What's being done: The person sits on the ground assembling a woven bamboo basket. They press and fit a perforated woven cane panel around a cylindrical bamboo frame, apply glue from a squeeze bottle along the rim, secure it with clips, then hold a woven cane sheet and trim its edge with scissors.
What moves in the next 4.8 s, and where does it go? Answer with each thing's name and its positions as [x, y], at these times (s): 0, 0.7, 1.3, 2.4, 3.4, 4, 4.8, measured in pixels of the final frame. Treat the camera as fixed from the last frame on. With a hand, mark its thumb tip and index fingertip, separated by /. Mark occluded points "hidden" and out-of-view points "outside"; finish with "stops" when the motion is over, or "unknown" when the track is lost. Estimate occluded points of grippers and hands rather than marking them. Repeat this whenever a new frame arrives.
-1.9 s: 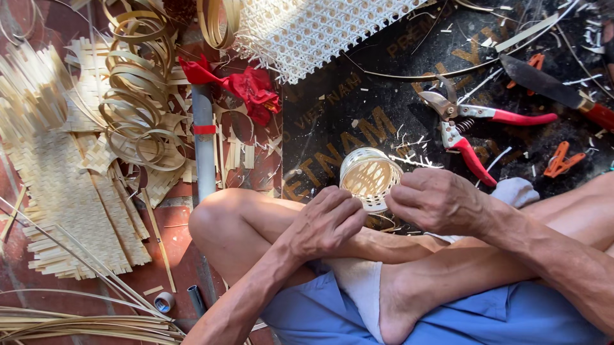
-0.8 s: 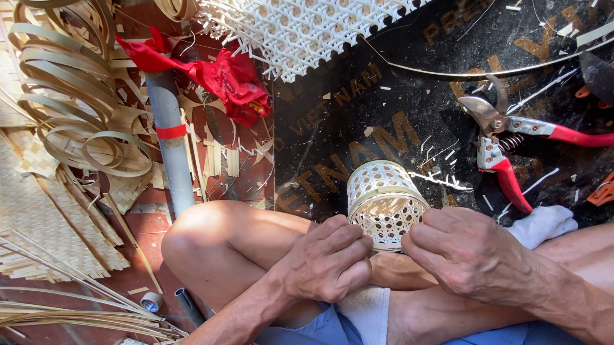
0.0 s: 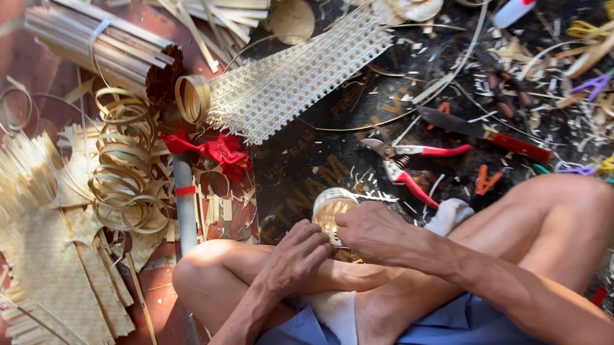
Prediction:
small woven bamboo basket: [335, 213] [349, 224] [343, 249] [343, 249] [343, 229] stops
red-handled pruning shears: [397, 160] [397, 160] [394, 152] [389, 170] [390, 149] stops
short flat bamboo rim strip: [365, 196] [364, 192] [290, 185] [276, 192] [351, 257] [350, 256] hidden
left hand: [326, 263]/[328, 248] [335, 249]/[332, 249] [333, 231]/[333, 224] [303, 254]/[301, 253] [340, 280]/[346, 267] [342, 261]/[338, 252] [333, 268]/[337, 256]
right hand: [350, 243]/[350, 236] [405, 210]/[398, 200] [401, 166]/[406, 133] [389, 178]/[395, 167] [378, 277]/[367, 260] [375, 272]/[362, 253] [376, 271]/[363, 253]

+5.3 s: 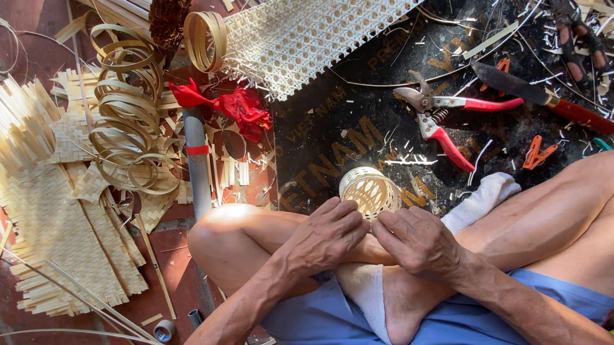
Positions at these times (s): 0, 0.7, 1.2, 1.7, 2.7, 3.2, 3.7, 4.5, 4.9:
left hand: [355, 245]/[364, 225] [355, 245]/[365, 221] [355, 247]/[368, 226] [352, 249]/[369, 227] [355, 245]/[361, 221] [360, 233]/[359, 220] [355, 243]/[358, 217] stops
right hand: [389, 242]/[377, 220] [389, 235]/[380, 220] [389, 237]/[384, 226] [396, 237]/[385, 221] [397, 232]/[387, 217] [392, 228]/[390, 218] [383, 225]/[391, 220] [386, 227]/[395, 223] [390, 236]/[374, 217]

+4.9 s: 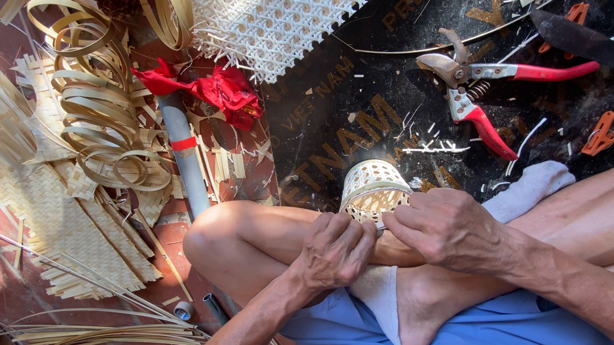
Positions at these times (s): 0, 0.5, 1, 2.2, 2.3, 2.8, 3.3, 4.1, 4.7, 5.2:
small woven bamboo basket: [375, 193] [379, 191] [394, 206] [386, 259] [381, 274] [382, 285] [371, 288] [374, 312] [381, 270] [365, 249]
left hand: [366, 246]/[370, 221] [344, 241]/[360, 216] [349, 244]/[357, 223] [365, 300]/[333, 268] [376, 290]/[343, 261] [368, 291]/[363, 275] [341, 282]/[336, 263] [370, 338]/[354, 343] [347, 285]/[345, 251] [325, 256]/[332, 230]
right hand: [408, 237]/[390, 216] [408, 239]/[398, 226] [422, 257]/[413, 244] [409, 243]/[411, 236] [398, 246]/[397, 233] [404, 262]/[419, 270] [391, 264]/[386, 250] [414, 327]/[415, 315] [410, 245]/[397, 227] [403, 235]/[389, 218]

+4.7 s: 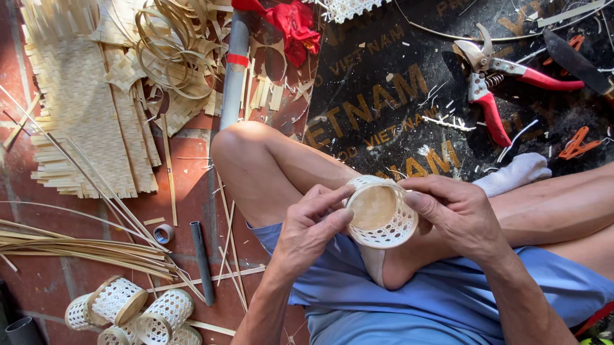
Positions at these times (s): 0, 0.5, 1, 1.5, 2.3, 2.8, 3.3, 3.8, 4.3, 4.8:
small woven bamboo basket: [380, 212] [370, 194] [402, 158] [406, 174] [406, 180] [408, 180] [407, 168] [408, 175] [410, 172] [405, 166]
left hand: [351, 212]/[355, 188] [336, 189]/[344, 177] [389, 158]/[383, 136] [401, 150]/[397, 140] [403, 151]/[397, 154] [415, 159]/[415, 143] [400, 150]/[395, 134] [401, 155]/[392, 153] [394, 149]/[390, 151] [398, 133]/[391, 136]
right hand: [409, 198]/[400, 186] [407, 185]/[397, 174] [415, 165]/[412, 145] [420, 165]/[422, 158] [417, 165]/[422, 160] [426, 174]/[425, 165] [427, 176]/[428, 163] [427, 171]/[428, 164] [427, 163]/[442, 156] [428, 135]/[434, 134]

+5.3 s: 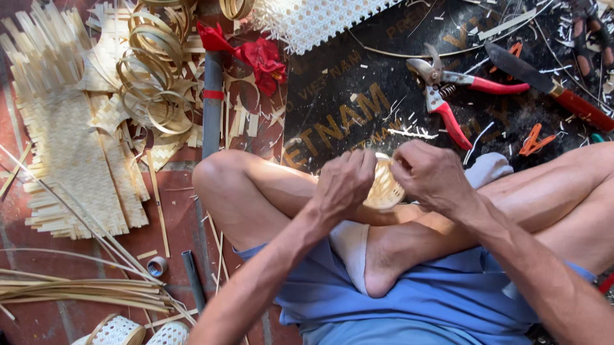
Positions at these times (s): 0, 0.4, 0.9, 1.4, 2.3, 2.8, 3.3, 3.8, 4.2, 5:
small woven bamboo basket: [383, 182] [386, 191] [389, 197] [390, 188] [386, 177] [394, 185] [395, 171] [393, 172] [390, 169] [403, 193]
long thin bamboo binding strip: [465, 50] [465, 50] [465, 50] [465, 50] [465, 50] [465, 50] [465, 50] [444, 12] [468, 128] hidden
left hand: [369, 163]/[365, 161] [380, 173]/[374, 172] [379, 185]/[377, 181] [370, 177]/[367, 168] [375, 187]/[368, 161] [374, 192]/[368, 176] [376, 185]/[367, 167] [374, 185]/[366, 165] [371, 167]/[362, 146] [385, 198]/[387, 182]
right hand: [391, 165]/[401, 163] [401, 196]/[406, 186] [405, 216]/[410, 203] [414, 199]/[414, 177] [388, 168]/[397, 159] [416, 186]/[417, 176] [420, 139]/[418, 133] [350, 67]/[354, 64] [519, 159]/[476, 132] [423, 181]/[414, 169]

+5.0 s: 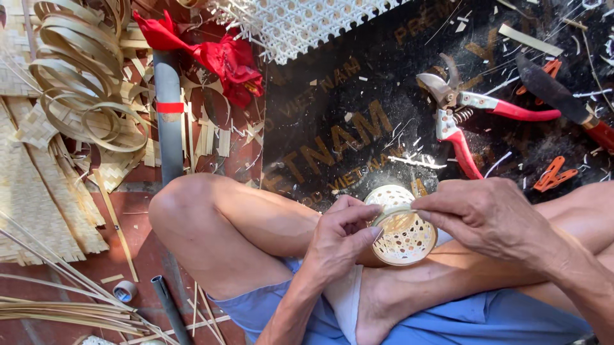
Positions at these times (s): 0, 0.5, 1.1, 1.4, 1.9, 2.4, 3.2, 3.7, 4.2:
small woven bamboo basket: [400, 227] [400, 226] [398, 227] [398, 228] [394, 223] [382, 212] [383, 202] [388, 208] [391, 214]
long thin bamboo binding strip: hidden hidden hidden [532, 294] [502, 344] [525, 344] [564, 172] [528, 132] [536, 116]
left hand: [379, 231]/[381, 209] [379, 231]/[381, 210] [385, 214]/[381, 210] [386, 214]/[380, 208] [387, 206]/[378, 205] [367, 202]/[358, 200] [365, 196]/[356, 195] [376, 216]/[370, 213] [375, 216]/[368, 213]
right hand: [424, 218]/[414, 201] [411, 221]/[408, 210] [411, 217]/[410, 209] [408, 210]/[404, 201] [404, 200]/[404, 196] [388, 185]/[384, 184] [389, 187]/[391, 173] [375, 205]/[375, 201] [383, 218]/[377, 210]

